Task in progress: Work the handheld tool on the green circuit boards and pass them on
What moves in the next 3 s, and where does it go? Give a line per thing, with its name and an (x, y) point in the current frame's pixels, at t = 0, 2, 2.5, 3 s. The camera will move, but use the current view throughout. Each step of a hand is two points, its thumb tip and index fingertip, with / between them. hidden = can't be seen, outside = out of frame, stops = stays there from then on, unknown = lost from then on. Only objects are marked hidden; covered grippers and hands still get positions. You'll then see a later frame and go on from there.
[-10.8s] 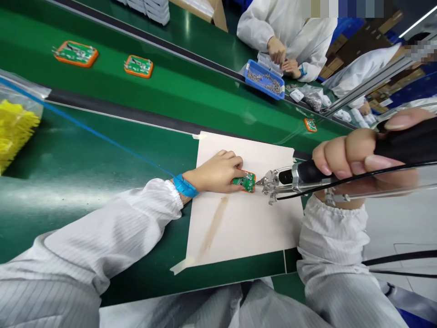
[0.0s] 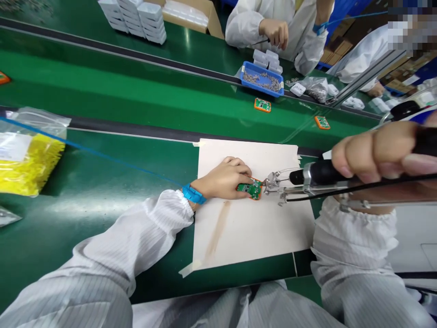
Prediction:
black electric screwdriver: (338, 170) hidden hidden (352, 175)
green circuit board in orange case: (250, 190) (250, 185) (250, 176) (251, 180)
left hand: (250, 196)/(253, 186) (249, 191)/(250, 180) (250, 185)/(251, 171) (248, 188)/(250, 176)

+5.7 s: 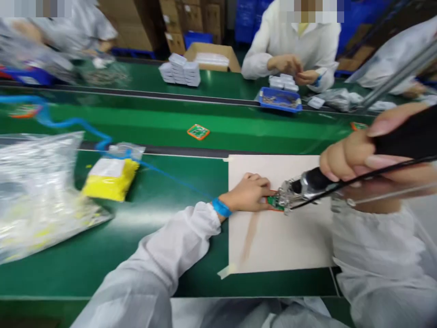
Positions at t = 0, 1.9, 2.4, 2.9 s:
green circuit board in orange case: (276, 200) (278, 138) (281, 128) (281, 128)
green circuit board in orange case: (199, 132) (199, 132) (242, 135) (265, 195)
left hand: (275, 210)/(278, 198) (268, 153)/(265, 141) (247, 141)/(238, 138) (264, 211)/(263, 191)

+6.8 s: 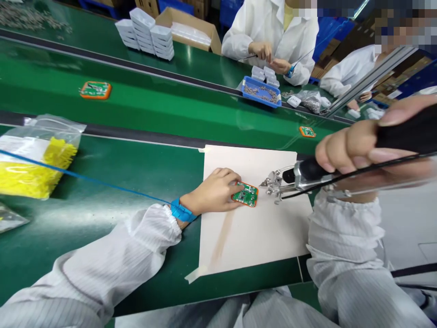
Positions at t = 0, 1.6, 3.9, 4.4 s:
black electric screwdriver: (326, 164) (311, 186) (360, 166) (319, 189)
green circuit board in orange case: (246, 194) (247, 200) (238, 112) (238, 112)
green circuit board in orange case: (96, 90) (96, 90) (240, 166) (243, 216)
left hand: (244, 203)/(245, 190) (251, 207)/(250, 194) (227, 176)/(225, 166) (233, 215)/(236, 195)
right hand: (362, 155)/(387, 130) (380, 191)/(400, 151) (411, 150)/outside (362, 183)/(377, 168)

